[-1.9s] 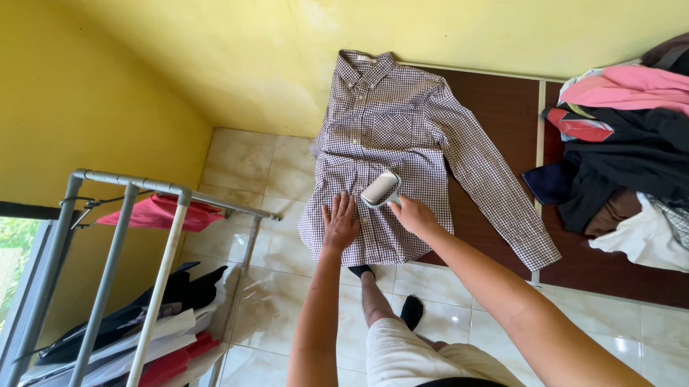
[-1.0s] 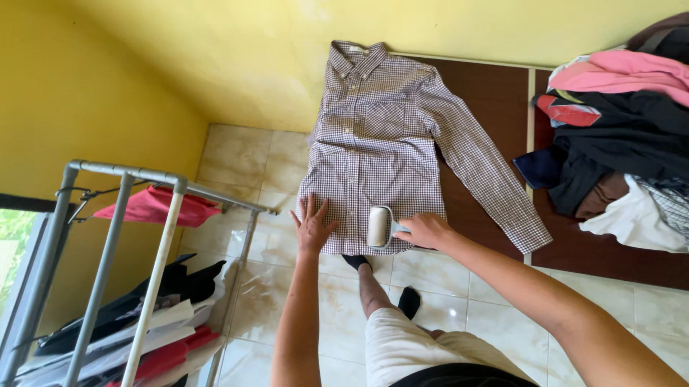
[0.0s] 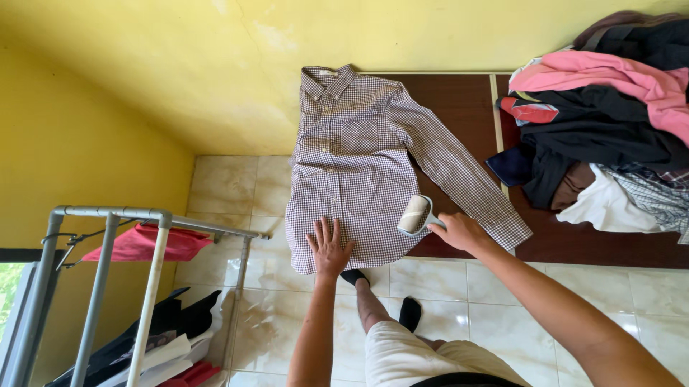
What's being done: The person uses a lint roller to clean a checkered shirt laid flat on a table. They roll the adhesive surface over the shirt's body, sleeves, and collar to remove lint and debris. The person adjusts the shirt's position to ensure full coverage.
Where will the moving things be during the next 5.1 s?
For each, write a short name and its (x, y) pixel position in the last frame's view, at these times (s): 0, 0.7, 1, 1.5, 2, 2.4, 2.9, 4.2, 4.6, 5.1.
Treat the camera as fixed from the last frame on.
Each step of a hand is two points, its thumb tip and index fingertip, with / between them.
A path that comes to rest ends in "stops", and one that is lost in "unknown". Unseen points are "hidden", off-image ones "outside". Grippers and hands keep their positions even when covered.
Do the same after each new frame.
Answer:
lint roller: (418, 216) (432, 224) (477, 195) (458, 144) (452, 139) (515, 108) (618, 104) (428, 131) (411, 136) (397, 101)
checkered shirt: (353, 170) (355, 168) (359, 168) (362, 165) (364, 164) (389, 154) (449, 167) (435, 173) stops
left hand: (354, 242)/(333, 220) (359, 248)/(336, 223) (352, 244)/(337, 225) (367, 199)/(362, 194) (430, 176)/(411, 159) (471, 171)/(449, 150) (548, 194)/(527, 170) (420, 252)/(396, 222) (373, 179)/(362, 166) (359, 161)/(351, 139)
right hand: (429, 226)/(445, 229) (441, 234)/(454, 239) (483, 216)/(487, 220) (466, 158)/(471, 151) (459, 154)/(462, 148) (530, 129)/(529, 123) (632, 130)/(629, 126) (429, 143)/(436, 149) (414, 148)/(420, 158) (397, 109)/(403, 116)

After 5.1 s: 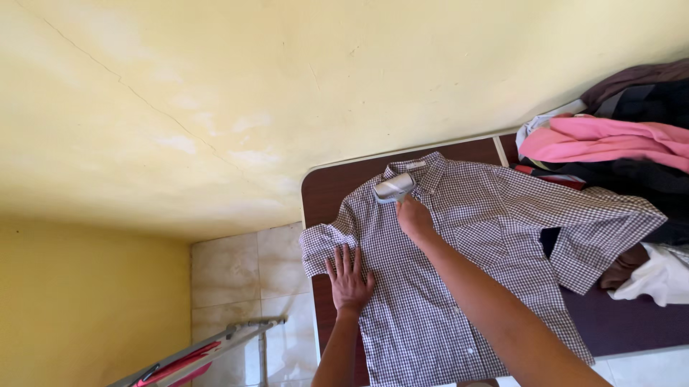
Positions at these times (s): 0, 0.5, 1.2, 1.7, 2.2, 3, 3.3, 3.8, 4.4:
lint roller: (395, 189) (392, 184) (396, 202) (394, 196) (350, 195) (342, 209) (370, 212) (419, 258) (406, 235)
checkered shirt: (452, 269) (447, 262) (447, 261) (441, 266) (433, 265) (433, 265) (434, 266) (441, 266) (441, 263)
left hand: (369, 271)/(354, 246) (367, 272)/(352, 246) (366, 273)/(352, 247) (360, 270)/(339, 250) (344, 268)/(321, 250) (343, 267)/(319, 251) (343, 267)/(319, 250) (346, 263)/(320, 247) (367, 243)/(346, 213)
right hand: (397, 200)/(405, 204) (393, 197)/(402, 204) (400, 218)/(410, 224) (406, 206)/(421, 209) (362, 201)/(373, 196) (357, 214)/(369, 206) (381, 222)/(395, 218) (423, 275)/(433, 280) (409, 252)/(418, 259)

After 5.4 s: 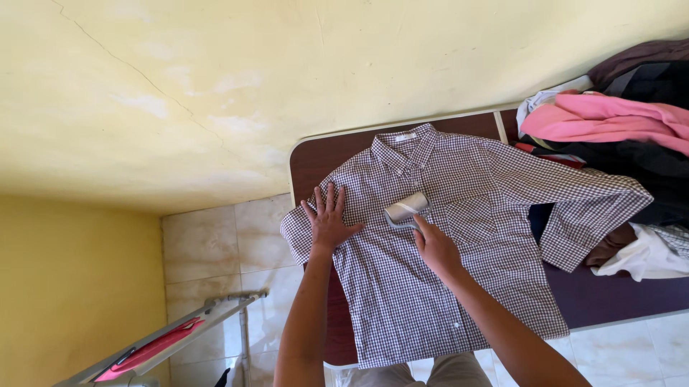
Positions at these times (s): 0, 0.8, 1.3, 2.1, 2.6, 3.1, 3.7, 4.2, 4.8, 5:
lint roller: (407, 212) (400, 198) (414, 231) (421, 250) (413, 228) (436, 291) (422, 264) (445, 298) (392, 234) (390, 235)
checkered shirt: (438, 239) (437, 237) (438, 243) (439, 246) (442, 251) (433, 255) (435, 260) (437, 259) (433, 251) (432, 252)
left hand: (365, 228)/(341, 188) (364, 226)/(340, 186) (355, 213)/(342, 188) (367, 269)/(358, 253) (363, 292)/(355, 273) (352, 299)/(347, 290) (357, 316)/(350, 298) (353, 318)/(345, 301) (353, 319)/(344, 298) (354, 317)/(343, 292)
right hand: (414, 232)/(418, 214) (408, 220)/(410, 204) (421, 256)/(425, 238) (429, 275)/(432, 254) (419, 248)/(424, 229) (445, 317)/(446, 293) (431, 286)/(432, 263) (459, 323)/(455, 299) (402, 252)/(401, 231) (400, 252)/(400, 229)

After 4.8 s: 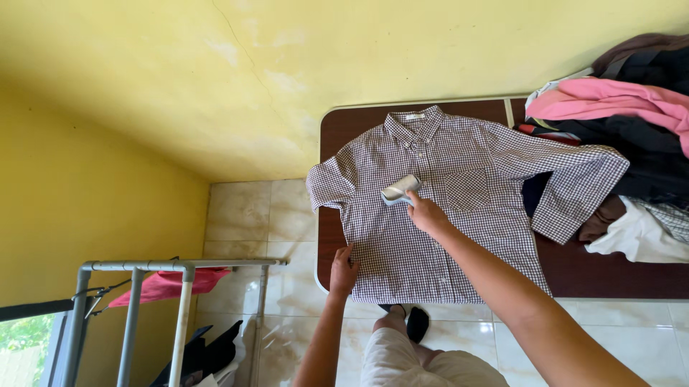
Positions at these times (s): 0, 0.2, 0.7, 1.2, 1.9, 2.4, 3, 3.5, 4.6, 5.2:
lint roller: (402, 190) (399, 192) (407, 197) (368, 143) (379, 177) (369, 173) (394, 207) (374, 199) (375, 217) (376, 235)
checkered shirt: (436, 211) (436, 212) (437, 208) (428, 204) (429, 209) (428, 209) (426, 208) stops
left hand: (357, 263)/(352, 243) (358, 261)/(351, 240) (353, 217)/(340, 200) (349, 223)/(334, 206) (351, 233)/(329, 212) (348, 234)/(327, 210) (349, 241)/(329, 214) (350, 252)/(338, 228) (350, 273)/(340, 252) (354, 271)/(327, 252)
right hand: (408, 206)/(410, 189) (407, 206)/(409, 189) (415, 215)/(418, 198) (376, 157)/(377, 144) (394, 193)/(389, 176) (381, 189)/(380, 172) (411, 225)/(402, 206) (381, 218)/(385, 200) (383, 240)/(385, 219) (391, 253)/(385, 233)

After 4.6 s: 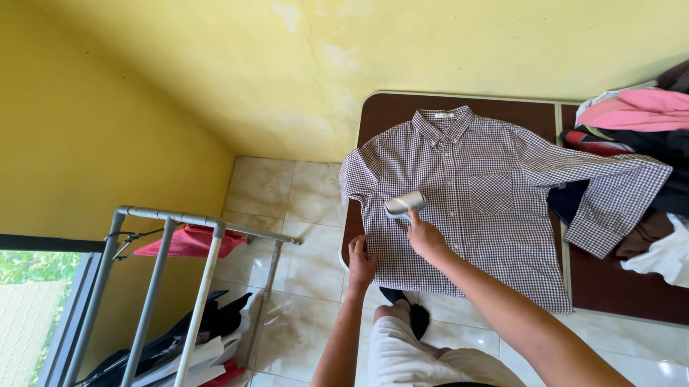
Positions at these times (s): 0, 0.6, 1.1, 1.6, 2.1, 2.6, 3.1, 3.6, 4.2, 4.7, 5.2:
lint roller: (406, 205) (406, 222) (394, 211) (396, 214) (405, 227) (434, 246) (418, 209) (412, 196) (429, 243) (415, 216) (437, 236)
left hand: (373, 256)/(367, 235) (378, 254)/(354, 232) (370, 257)/(358, 233) (371, 256)/(359, 242) (370, 261)/(366, 243) (398, 271)/(388, 239) (393, 275)/(375, 235) (394, 274)/(373, 236) (384, 259)/(374, 228) (378, 256)/(364, 228) (368, 263)/(343, 237)
right hand: (411, 229)/(416, 208) (418, 243)/(414, 222) (406, 232)/(403, 210) (408, 236)/(404, 216) (418, 248)/(414, 227) (440, 272)/(444, 251) (420, 230)/(426, 211) (414, 218)/(421, 202) (431, 271)/(439, 253) (419, 239)/(425, 219) (455, 262)/(449, 239)

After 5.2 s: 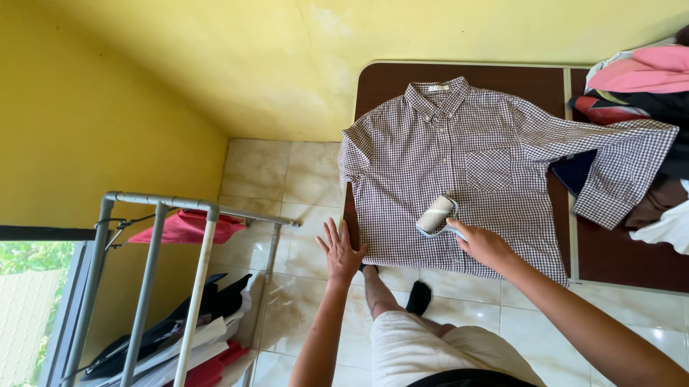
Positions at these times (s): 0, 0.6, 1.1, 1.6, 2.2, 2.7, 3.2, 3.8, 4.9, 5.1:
lint roller: (438, 216) (381, 171) (416, 242) (368, 183) (454, 228) (500, 164) (503, 119) (392, 149) (387, 155) (416, 196)
checkered shirt: (454, 180) (451, 184) (447, 184) (448, 186) (450, 186) (458, 166) (458, 159) (454, 159) (452, 161) (453, 165)
left hand: (367, 246)/(340, 221) (370, 248)/(341, 224) (363, 251)/(331, 231) (364, 251)/(330, 235) (371, 233)/(352, 211) (405, 180)/(390, 159) (411, 137)/(400, 117) (352, 149)/(363, 127) (363, 202)/(347, 195) (362, 211)/(344, 199)
right hand: (457, 241)/(450, 218) (393, 192)/(394, 175) (429, 271)/(428, 248) (380, 203)/(380, 184) (466, 254)/(473, 248) (493, 188)/(512, 176) (500, 143)/(515, 141) (398, 168)/(406, 170) (395, 170)/(404, 174) (425, 214)/(435, 215)

